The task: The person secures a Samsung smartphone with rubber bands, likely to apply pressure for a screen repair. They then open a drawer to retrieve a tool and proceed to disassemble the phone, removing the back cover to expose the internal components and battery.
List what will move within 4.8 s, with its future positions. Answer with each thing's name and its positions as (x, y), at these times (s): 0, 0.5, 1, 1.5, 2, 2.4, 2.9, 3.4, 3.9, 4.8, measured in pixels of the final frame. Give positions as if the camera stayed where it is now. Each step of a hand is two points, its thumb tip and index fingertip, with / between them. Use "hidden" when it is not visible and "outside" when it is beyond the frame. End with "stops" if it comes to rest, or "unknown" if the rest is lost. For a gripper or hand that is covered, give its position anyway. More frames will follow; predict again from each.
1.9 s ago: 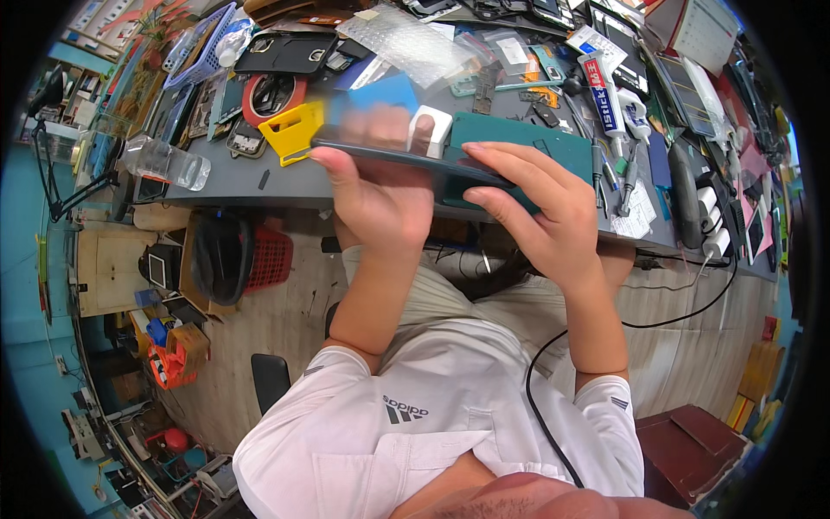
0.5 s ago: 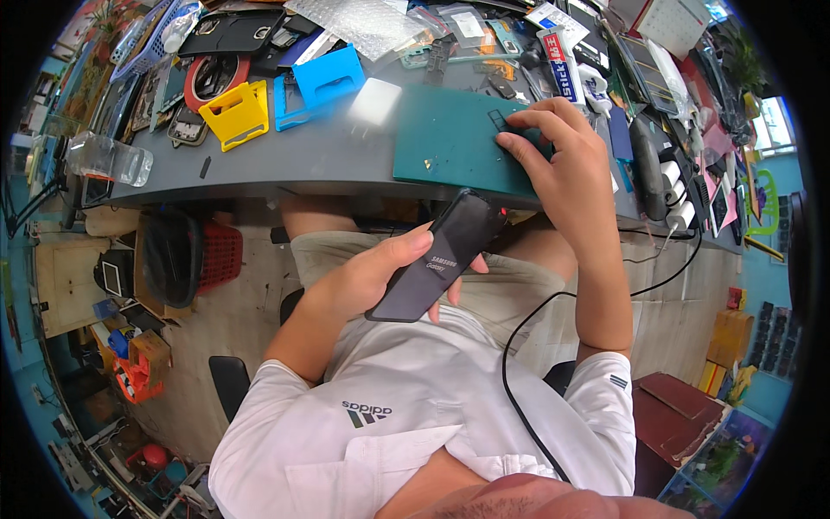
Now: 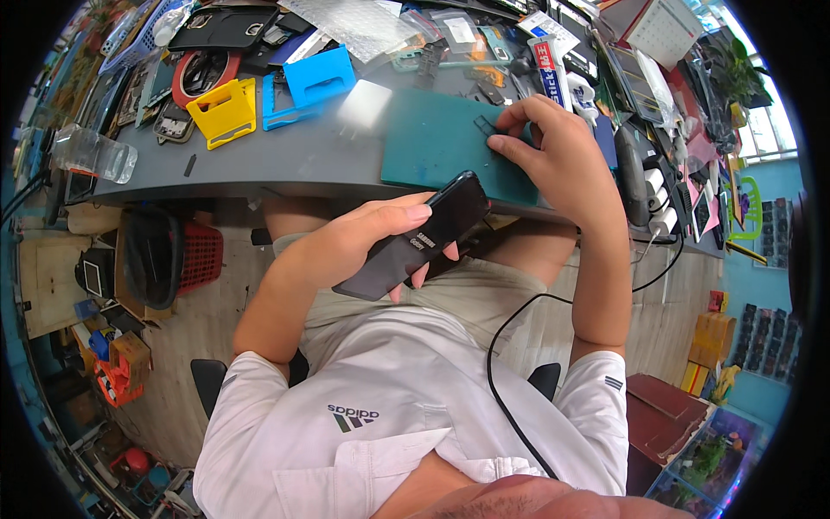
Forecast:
black Samsung smartphone: (415, 239) (410, 236) (409, 237) (405, 231) (440, 221) (445, 218) (442, 217) (440, 219) (437, 222) (416, 241)
small black SIM tray: (485, 127) (485, 127) (485, 127) (485, 96) (485, 123) (486, 127) (485, 129) (493, 116) (470, 138) hidden
left hand: (422, 206)/(458, 213) (408, 198)/(453, 220) (406, 192)/(456, 225) (389, 184)/(463, 206) (421, 260)/(454, 192) (421, 255)/(457, 202) (423, 253)/(457, 203) (426, 253)/(457, 198) (425, 250)/(457, 199) (421, 238)/(453, 210)
right hand: (503, 141)/(511, 129) (493, 173)/(498, 157) (494, 161)/(502, 146) (494, 107)/(498, 87) (491, 134)/(497, 114) (500, 137)/(511, 121) (501, 139)/(506, 121) (505, 125)/(505, 111) (480, 130)/(469, 112) (449, 175)/(440, 166)

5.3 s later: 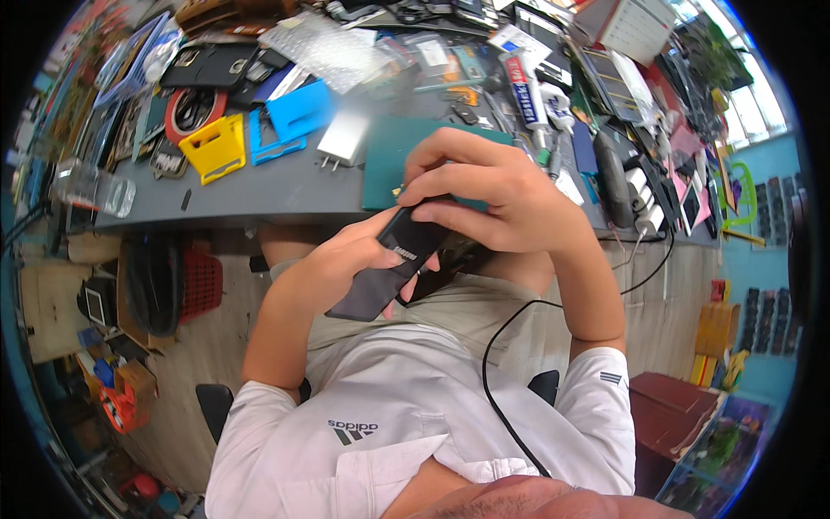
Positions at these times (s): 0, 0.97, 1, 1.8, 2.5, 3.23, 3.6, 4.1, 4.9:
black Samsung smartphone: (396, 259) (452, 151) (458, 152) (428, 156) stops
left hand: (395, 258)/(429, 225) (249, 85)/(253, 35) (224, 68)/(235, 20) (126, 69)/(126, 63) (119, 76)/(122, 72) (104, 84)/(101, 80) (106, 68)/(94, 82) (116, 86)/(123, 85) (103, 95)/(107, 96)
right hand: (430, 215)/(417, 202) (480, 170)/(479, 171) (486, 172)/(487, 173) (498, 160)/(503, 170) (475, 174)/(494, 182) (474, 172)/(493, 179) (478, 172)/(493, 181) (473, 173)/(490, 182) (473, 176)/(486, 183)

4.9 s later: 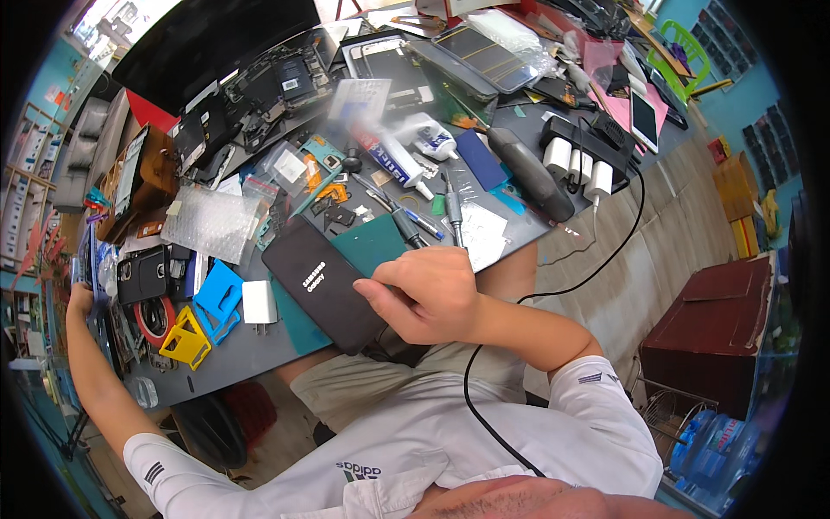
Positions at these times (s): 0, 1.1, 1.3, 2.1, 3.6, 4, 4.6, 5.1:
left hand: (89, 293)/(93, 292) (102, 278)/(108, 279) (92, 306)/(96, 304) (92, 301)/(95, 294) (99, 287)/(98, 283) (103, 284)/(105, 283) (100, 286)/(104, 288) (105, 264)/(105, 273)
right hand: (366, 284)/(379, 285) (394, 267)/(401, 274) (383, 274)/(390, 278) (391, 260)/(399, 261) (399, 256)/(405, 257) (402, 258)/(407, 261) (398, 254)/(407, 254) (400, 246)/(408, 253)

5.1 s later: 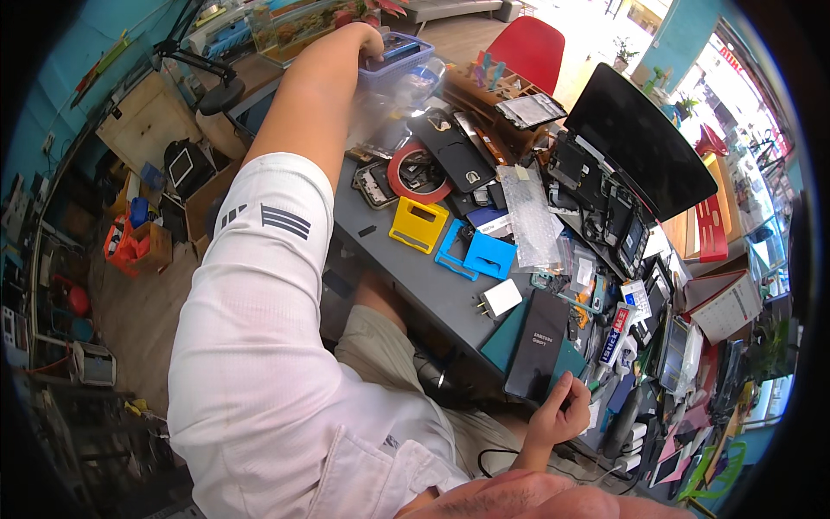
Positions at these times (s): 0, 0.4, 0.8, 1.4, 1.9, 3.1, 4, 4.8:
stack of dark phone screens: (397, 51) (375, 30) (373, 49) (394, 47) (389, 44) (398, 47) stops
left hand: (384, 64)/(370, 63) (359, 27)/(354, 19) (355, 41)/(342, 39) (367, 67)/(379, 36) (365, 54)/(363, 36) (379, 72)/(370, 68) (401, 54)/(389, 66) (410, 65)/(388, 62)

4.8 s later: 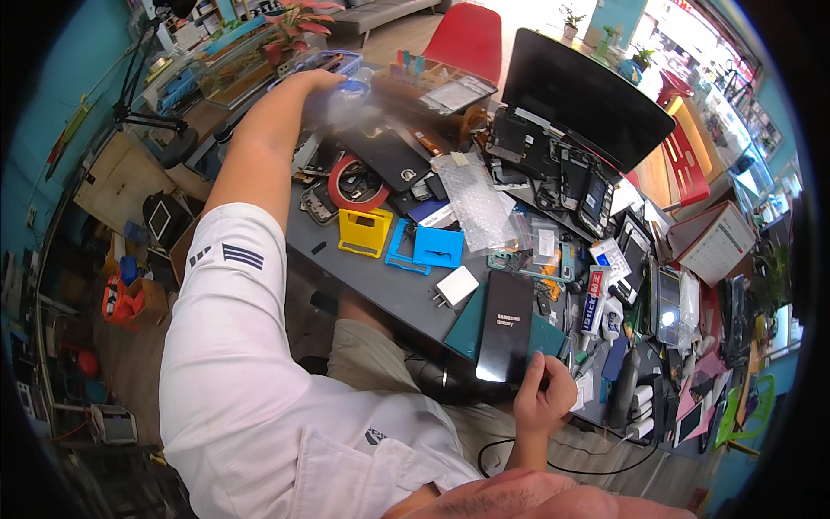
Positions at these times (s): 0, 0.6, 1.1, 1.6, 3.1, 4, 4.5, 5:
black Samsung smartphone: (506, 326) (506, 326) (506, 326) (506, 326) (506, 326) (506, 326) (505, 325) (512, 342)
left hand: (348, 80)/(329, 81) (337, 67)/(318, 97) (301, 61)/(297, 61) (311, 66)/(299, 67) (386, 22)/(388, 15) (463, 353)/(464, 351) (486, 362)/(484, 383) (474, 390)/(472, 400)
right hand: (538, 355)/(537, 361) (536, 353)/(535, 360) (538, 352)/(538, 359) (540, 349)/(539, 355) (542, 349)/(546, 355) (546, 345)/(553, 336) (550, 345)/(556, 341) (584, 345)/(578, 337)

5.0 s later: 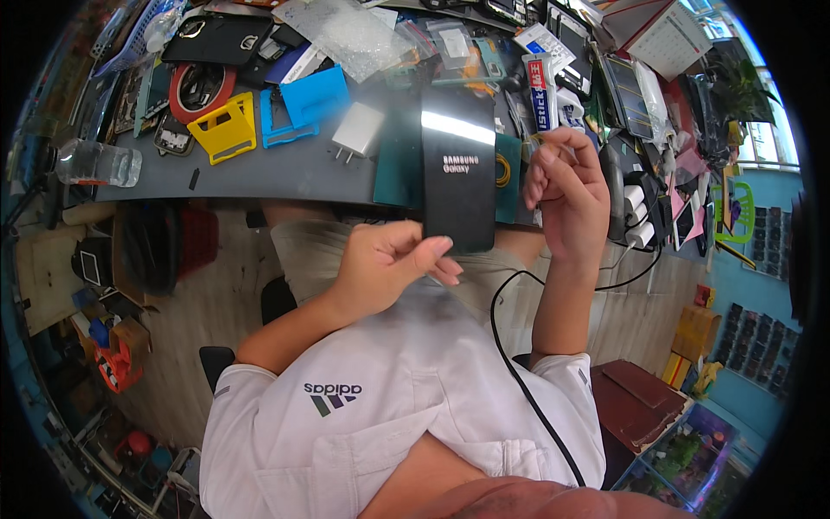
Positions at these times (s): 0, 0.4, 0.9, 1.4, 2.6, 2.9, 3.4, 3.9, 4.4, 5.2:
black Samsung smartphone: (458, 171) (476, 210) (432, 243) (435, 231) (366, 223) (373, 228) (432, 247) (379, 207) (367, 225) (421, 270)
single yellow rubber band: (532, 153) (543, 169) (558, 191) (525, 198) (461, 202) (473, 196) (427, 232) (398, 239) (439, 194) hidden
left hand: (438, 245)/(442, 257) (441, 274)/(449, 226) (449, 236)/(476, 203) (451, 249)/(470, 221) (371, 188)/(409, 176) (395, 218)/(424, 191) (436, 264)/(447, 229) (396, 204)/(405, 190) (388, 205)/(411, 178) (411, 286)/(406, 270)
right hand: (553, 151)/(540, 143) (520, 184)/(524, 166) (542, 196)/(560, 163) (534, 231)/(508, 195) (632, 223)/(604, 261) (587, 188)/(583, 146) (393, 300)/(426, 224) (417, 330)/(464, 302) (566, 204)/(548, 207) (427, 288)/(435, 271)

